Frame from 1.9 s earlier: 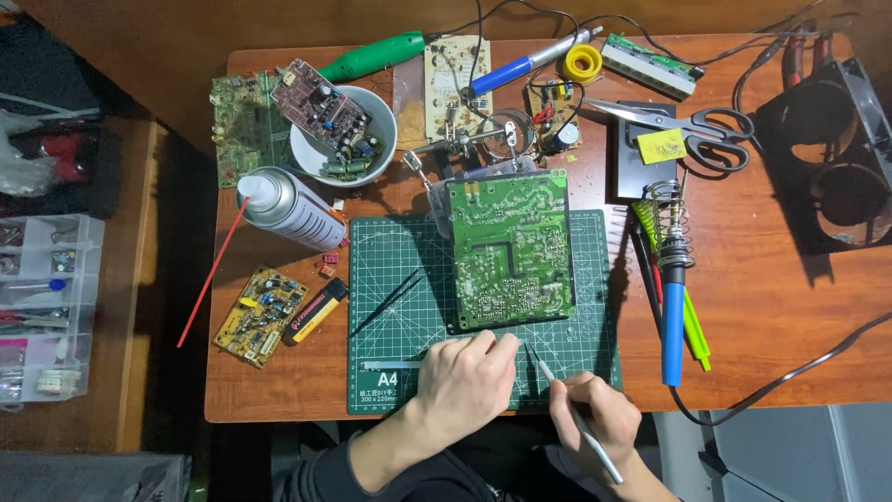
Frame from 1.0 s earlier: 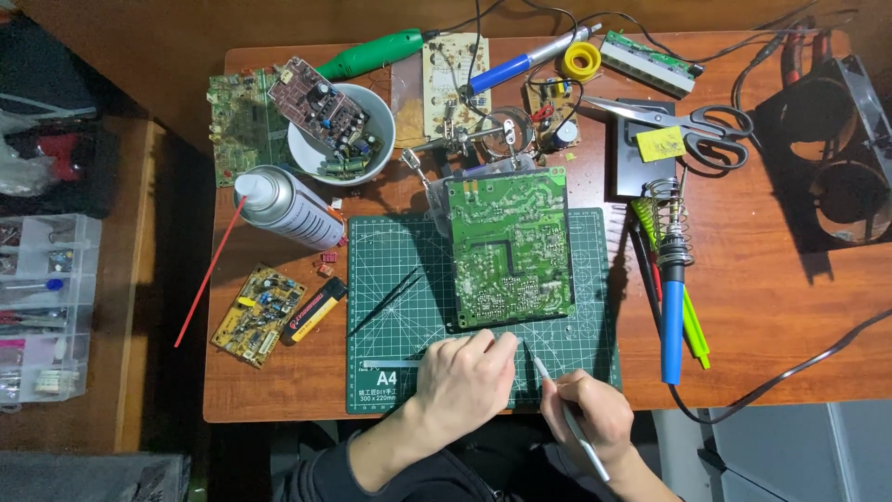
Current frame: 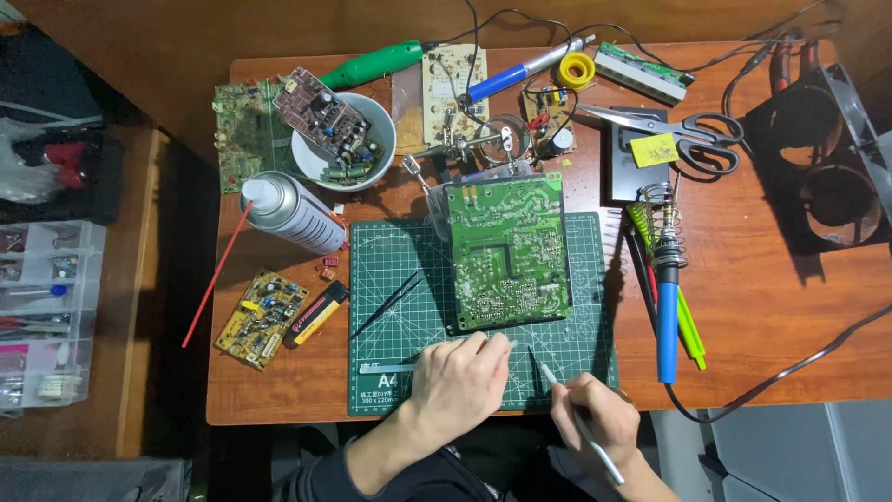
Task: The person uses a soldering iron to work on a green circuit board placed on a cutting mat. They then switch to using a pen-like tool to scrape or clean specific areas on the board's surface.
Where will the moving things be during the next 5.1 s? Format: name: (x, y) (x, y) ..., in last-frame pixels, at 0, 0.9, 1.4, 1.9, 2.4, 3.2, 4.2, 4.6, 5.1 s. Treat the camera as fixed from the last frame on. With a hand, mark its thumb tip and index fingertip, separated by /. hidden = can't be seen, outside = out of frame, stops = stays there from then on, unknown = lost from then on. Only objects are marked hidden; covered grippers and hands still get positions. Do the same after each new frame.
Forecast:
silver craft knife: (576, 416) (578, 415) (578, 414) (577, 415) (577, 412) (577, 412) (576, 409) (581, 416) (556, 420)
right hand: (556, 387)/(579, 418) (561, 385)/(575, 413) (560, 385)/(571, 408) (558, 383)/(570, 408) (562, 383)/(573, 408) (560, 381)/(578, 408) (557, 383)/(575, 407) (567, 382)/(589, 423) (537, 396)/(555, 417)

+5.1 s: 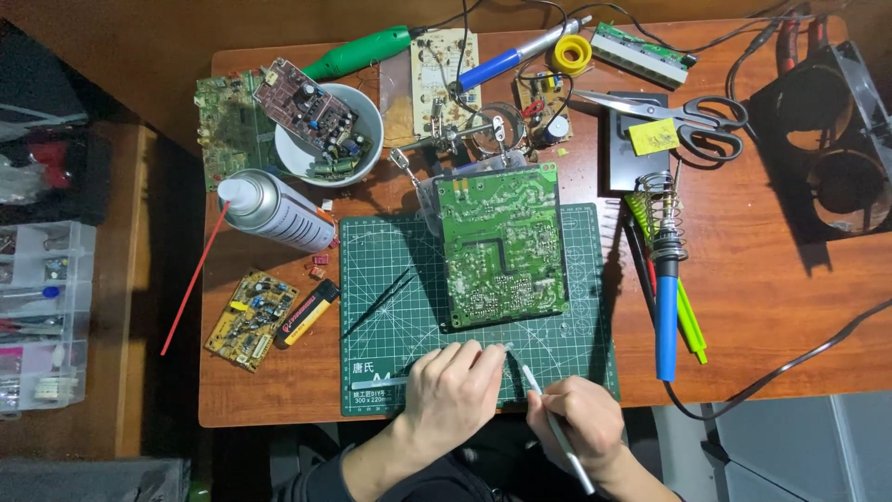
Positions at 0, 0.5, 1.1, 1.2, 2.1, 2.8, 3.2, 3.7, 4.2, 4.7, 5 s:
silver craft knife: (551, 420) (540, 422) (538, 420) (541, 420) (537, 419) (535, 417) (541, 409) (538, 415) stops
translucent glue stick: (392, 382) (388, 386) (386, 393) (386, 395) (385, 392) (386, 390) (387, 389) (386, 397) (385, 401) (383, 403) (381, 393)
left hand: (502, 351)/(495, 361) (494, 351)/(486, 367) (497, 348)/(480, 369) (497, 349)/(480, 368) (496, 350)/(481, 371) (493, 352)/(484, 368) (492, 354)/(488, 361) (498, 352)/(479, 365) (496, 351)/(479, 364) (493, 350)/(476, 365) (483, 348)/(474, 377)
right hand: (531, 395)/(550, 416) (521, 401)/(537, 415) (518, 398)/(534, 410) (521, 396)/(536, 413) (520, 394)/(533, 408) (517, 390)/(531, 406) (522, 382)/(536, 396) (518, 392)/(532, 406) stops

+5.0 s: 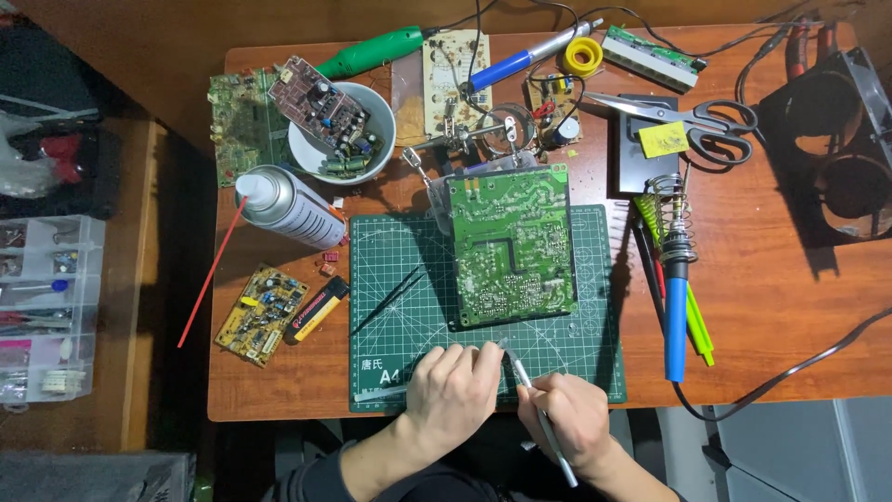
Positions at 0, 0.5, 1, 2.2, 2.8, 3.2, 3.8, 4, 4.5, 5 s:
silver craft knife: (541, 414) (541, 414) (539, 412) (549, 412) (550, 412) (560, 402) (566, 414) (563, 414) (565, 423) (563, 423)
translucent glue stick: (390, 390) (391, 388) (393, 386) (392, 387) (368, 383) (377, 383) stops
left hand: (492, 347)/(483, 376) (494, 350)/(483, 377) (493, 355)/(487, 376) (501, 352)/(486, 368) (483, 345)/(470, 355) (492, 342)/(481, 354) stops
right hand: (521, 388)/(536, 403) (521, 390)/(535, 402) (521, 387)/(535, 403) (529, 383)/(543, 398) (528, 389)/(543, 402) (540, 383)/(556, 393) (545, 391)/(558, 398) (546, 393)/(548, 388) (541, 411)/(550, 411) (537, 404)/(553, 413)

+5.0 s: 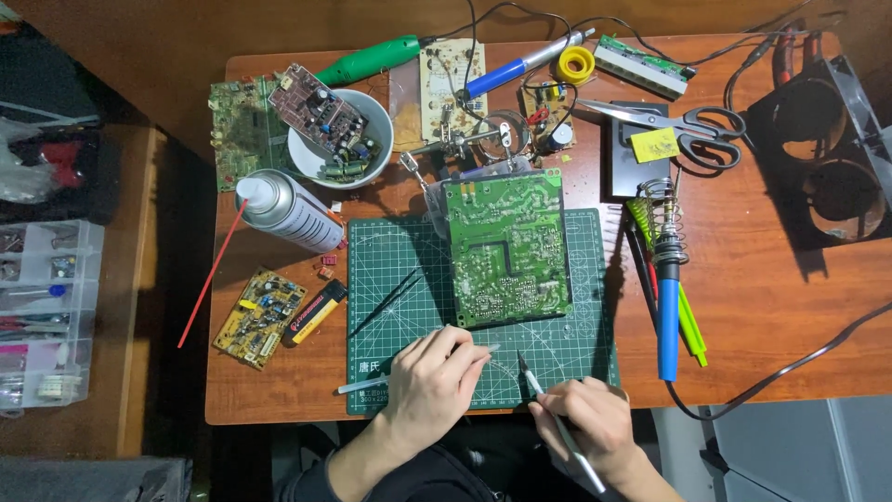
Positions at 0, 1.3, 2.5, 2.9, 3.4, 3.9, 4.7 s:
silver craft knife: (559, 423) (532, 415) (527, 409) (524, 402) (533, 412) stops
left hand: (488, 354)/(483, 352) (491, 354)/(479, 369) (486, 355)/(478, 383) (486, 357)/(481, 378) (484, 350)/(475, 365) (481, 355)/(476, 360) (494, 359)/(483, 368)
right hand: (533, 404)/(548, 413) (513, 391)/(525, 404) (513, 381)/(528, 402) (510, 375)/(524, 395) (515, 390)/(530, 401) (515, 401)/(515, 397) (521, 404)/(519, 396)

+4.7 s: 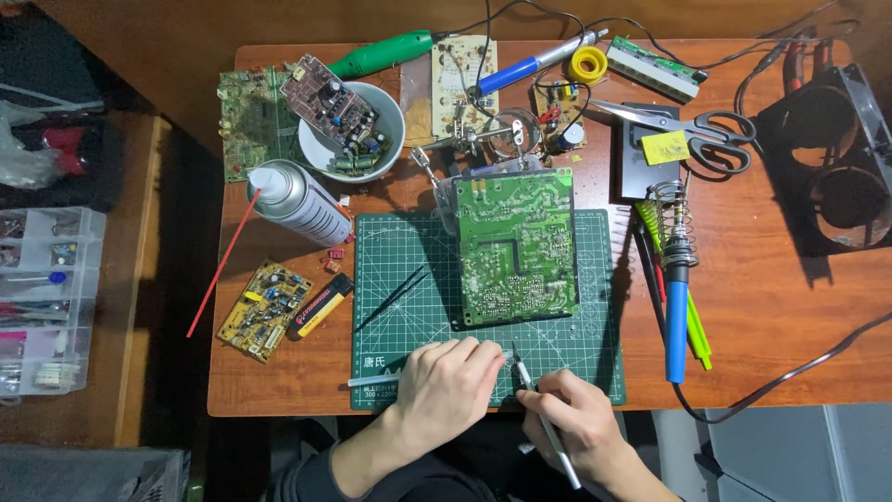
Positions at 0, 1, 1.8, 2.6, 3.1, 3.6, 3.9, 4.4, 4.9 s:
silver craft knife: (542, 417) (565, 412) (568, 416) (569, 415) (561, 410) (554, 415) (552, 422) (565, 431) (584, 425)
right hand: (527, 403)/(525, 395) (547, 392)/(566, 412) (550, 392)/(558, 417) (551, 389)/(563, 414) (544, 384)/(558, 409) (538, 384)/(558, 415) (541, 387)/(555, 429) (548, 396)/(564, 426) (574, 394)/(590, 425)

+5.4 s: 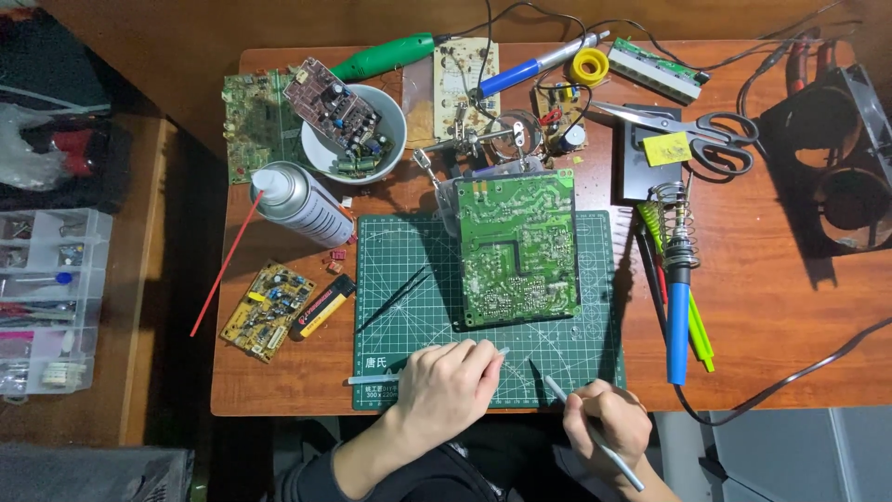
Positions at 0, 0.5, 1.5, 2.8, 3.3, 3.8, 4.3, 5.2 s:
silver craft knife: (585, 425) (583, 422) (583, 415) (583, 418) (583, 419) (547, 415) (543, 417) (537, 411)
translucent glue stick: (383, 378) (388, 378) (401, 378) (384, 383) (384, 390) (387, 397) stops
left hand: (500, 352)/(484, 369) (506, 359)/(490, 373) (513, 364)/(503, 373) (497, 354)/(491, 358) (501, 354)/(485, 365) (502, 356)/(486, 361) (502, 356)/(487, 372) (493, 356)/(490, 358)
right hand: (573, 395)/(590, 424) (569, 391)/(589, 424) (567, 386)/(578, 412) (569, 388)/(584, 419) (568, 389)/(584, 420) (526, 394)/(536, 406) (527, 397)/(537, 410) (521, 384)/(536, 402)

